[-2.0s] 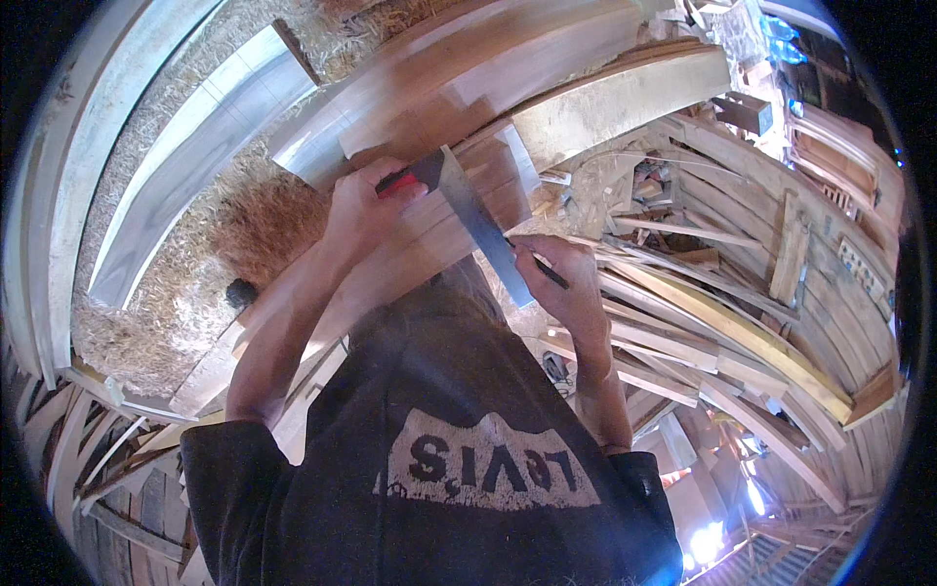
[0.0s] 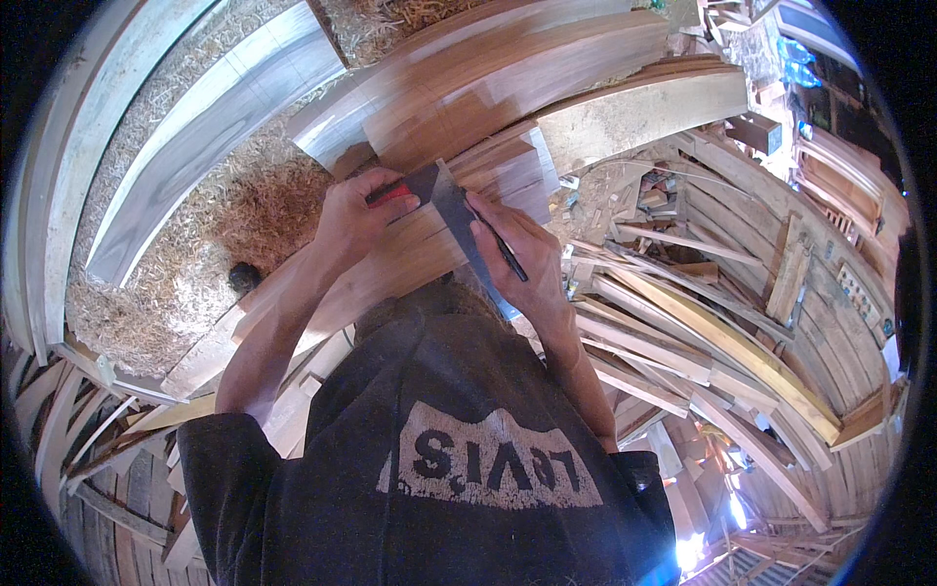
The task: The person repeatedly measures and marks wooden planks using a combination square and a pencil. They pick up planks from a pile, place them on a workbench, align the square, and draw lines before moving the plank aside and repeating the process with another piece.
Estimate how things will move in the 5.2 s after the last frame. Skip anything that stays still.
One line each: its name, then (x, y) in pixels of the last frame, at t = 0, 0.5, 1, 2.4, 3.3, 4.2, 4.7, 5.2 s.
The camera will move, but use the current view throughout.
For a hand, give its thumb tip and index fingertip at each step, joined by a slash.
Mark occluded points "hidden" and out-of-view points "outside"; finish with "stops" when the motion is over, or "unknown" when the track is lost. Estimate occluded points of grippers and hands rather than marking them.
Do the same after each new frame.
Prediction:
try square with red and black handle: (451, 205) (453, 209) (448, 211) (448, 213) (661, 307) (611, 280) (512, 303) (607, 251)
dark pencil: (499, 243) (510, 234) (520, 229) (527, 286) (635, 352) (601, 332) (640, 382) (589, 315)
light brown plank with a dark knot: (403, 246) (403, 246) (403, 246) (403, 246) (307, 204) (345, 185) (398, 194) (398, 194)
left hand: (414, 202)/(398, 183) (415, 205)/(402, 185) (408, 207)/(395, 186) (407, 202)/(395, 180) (378, 309)/(230, 287) (289, 259)/(314, 266) (481, 319)/(460, 324) (417, 249)/(401, 193)
right hand: (479, 226)/(478, 199) (499, 224)/(496, 212) (500, 210)/(492, 190) (514, 267)/(511, 255) (633, 332)/(621, 330) (592, 312)/(586, 311) (641, 352)/(657, 324) (580, 303)/(581, 283)

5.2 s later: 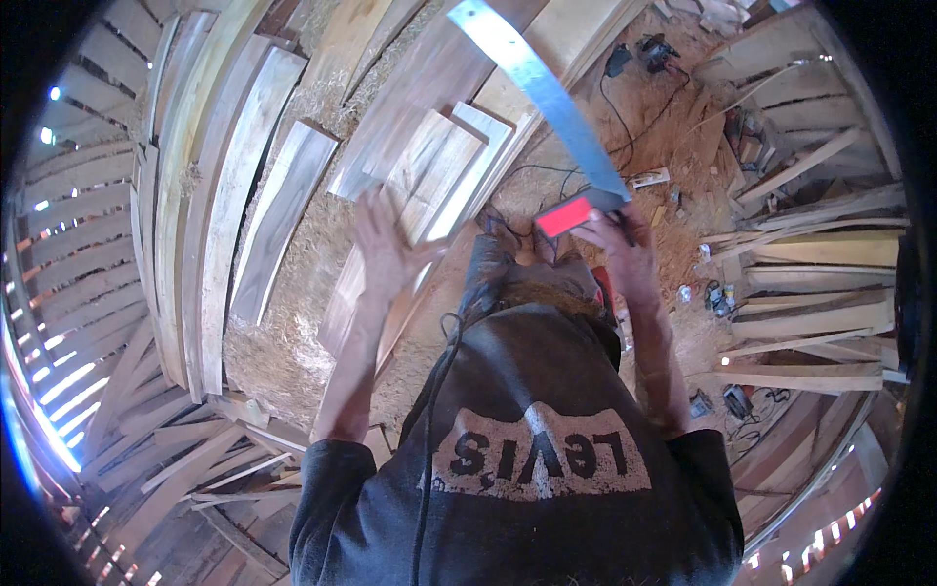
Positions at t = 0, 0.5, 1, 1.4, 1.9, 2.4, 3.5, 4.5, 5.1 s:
try square with red and black handle: (578, 146) (461, 161) (449, 151) (446, 150) (448, 149) (448, 150) (447, 145) stops
dark pencil: (622, 227) (513, 199) (485, 184) (481, 184) (484, 184) (485, 186) (442, 105) (494, 179) (493, 180)
left hand: (442, 240)/(384, 189) (456, 206)/(393, 155) (469, 213)/(459, 158) (461, 212)/(456, 159) (463, 213)/(457, 160) (465, 214)/(460, 161) (472, 217)/(467, 160) (472, 209)/(466, 156) (473, 207)/(465, 156)
right hand: (594, 214)/(589, 196) (491, 200)/(488, 187) (464, 185)/(467, 180) (459, 186)/(465, 184) (461, 185)/(464, 184) (469, 181)/(472, 184) (431, 113)/(439, 115) (473, 176)/(475, 175) (471, 175)/(471, 175)

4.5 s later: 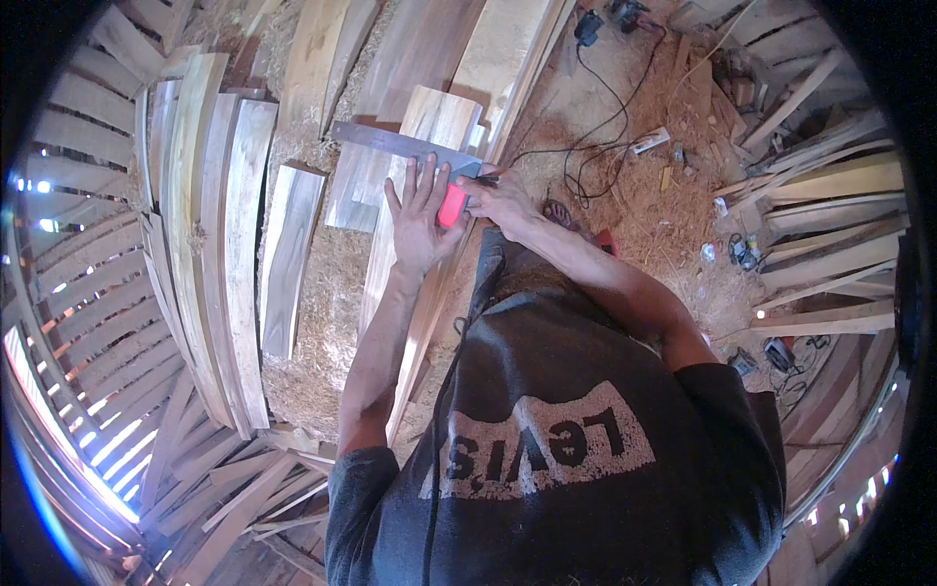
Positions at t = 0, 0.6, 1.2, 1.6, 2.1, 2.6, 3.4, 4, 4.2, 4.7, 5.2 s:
try square with red and black handle: (432, 154) (432, 154) (428, 152) (427, 154) (433, 152) (438, 136) (439, 134) (436, 134) (436, 131) (440, 134) (564, 100)
dark pencil: (480, 180) (480, 180) (431, 110) (431, 105) (530, 141) (489, 166) (491, 158) (426, 97) (440, 89) (511, 127) (611, 167)
left hand: (465, 214)/(446, 164) (465, 212)/(446, 164) (470, 217)/(451, 163) (467, 215)/(449, 164) (466, 214)/(450, 164) (468, 193)/(453, 146) (472, 193)/(451, 144) (478, 196)/(458, 143) (478, 194)/(459, 144) (474, 194)/(457, 144) (440, 248)/(381, 216)
right hand: (457, 182)/(461, 180) (457, 181)/(458, 180) (415, 122)/(415, 118) (422, 116)/(436, 115) (502, 143)/(510, 152) (464, 163)/(464, 160) (474, 152)/(472, 157) (415, 108)/(418, 107) (430, 102)/(440, 99) (494, 133)/(513, 122) (587, 171)/(586, 145)

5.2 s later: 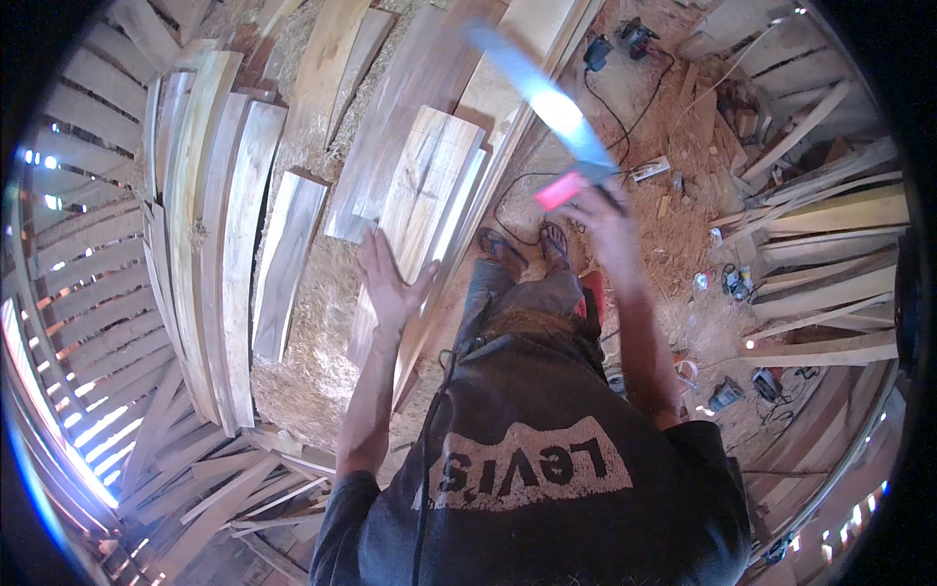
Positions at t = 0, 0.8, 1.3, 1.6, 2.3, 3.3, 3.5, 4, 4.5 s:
try square with red and black handle: (568, 129) (514, 53) (493, 61) (516, 50) (470, 83) (479, 83) stops
dark pencil: (609, 198) (518, 53) hidden hidden hidden hidden hidden (361, 168) (304, 288)
light brown plank with a dark knot: (408, 220) (428, 248) (430, 251) (440, 250) (398, 305) (365, 112) (397, 118) (355, 150) (355, 150)
left hand: (436, 266)/(381, 230) (393, 350)/(360, 355) (398, 342)/(392, 341) (384, 345)/(387, 338) (372, 384)/(374, 381) (331, 219)/(330, 216) (386, 198)/(362, 195) (348, 435)/(350, 431) (303, 441)/(311, 450)
right hand: (585, 200)/(586, 175) (504, 63)/(521, 43) (473, 81)/(499, 91) (496, 73)/(511, 71) (457, 114)/(489, 124) outside (416, 17)/(448, 1) (349, 188)/(353, 155) (307, 302)/(296, 273)

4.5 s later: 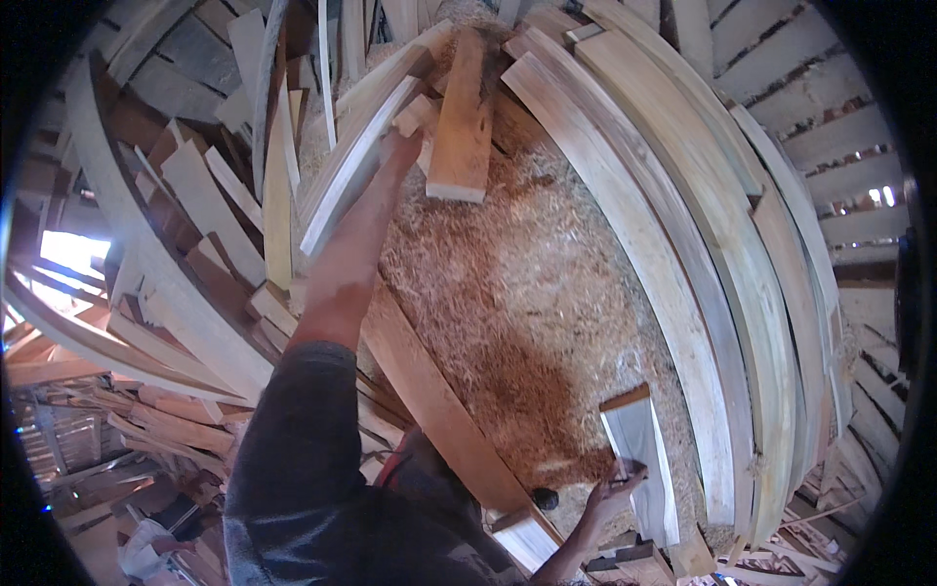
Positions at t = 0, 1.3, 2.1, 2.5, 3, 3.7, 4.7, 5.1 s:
dark pencil: (630, 475) (621, 487) (516, 583) outside outside outside outside outside
tan and grey plank: (384, 129) (298, 220) (410, 405) (481, 520) (498, 543) (527, 579) (548, 585) (542, 579)
left hand: (420, 132)/(395, 127) (279, 225)/(280, 228) (406, 483)/(464, 456) (485, 530)/(531, 527) (487, 556)/(532, 548) (541, 583)/(566, 576) (538, 553)/(546, 548) (478, 514)/(484, 486)
right hand: (619, 464)/(645, 467) (615, 471)/(636, 481) (486, 582)/(509, 580) outside outside outside outside outside

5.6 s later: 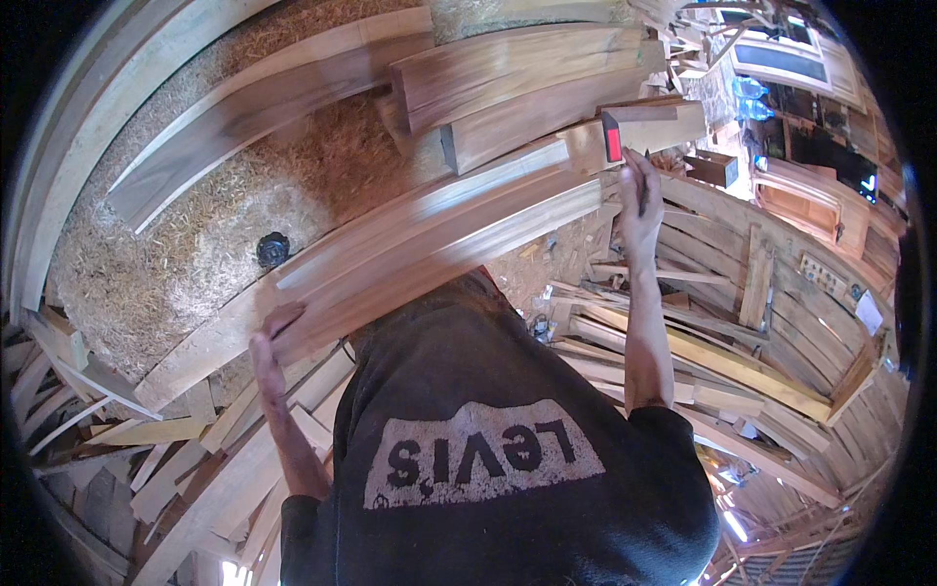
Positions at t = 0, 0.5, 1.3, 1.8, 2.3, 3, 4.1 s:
dark pencil: (641, 188) (612, 190) (431, 22) (458, 7) hidden (151, 122) (516, 177)
tan and grey plank: (439, 261) (435, 258) (411, 271) stops
grey-grained plank with a pale edge: (263, 105) (263, 105) (253, 112) (237, 98) hidden (61, 345) (410, 239)
left hand: (259, 330)/(291, 310) (524, 224)/(520, 198) (115, 191)/(117, 200) (108, 259)/(117, 249) (186, 123)/(205, 121) unknown
right hand: (610, 177)/(616, 160) (606, 177)/(594, 164) (410, 18)/(428, 26) outside unknown

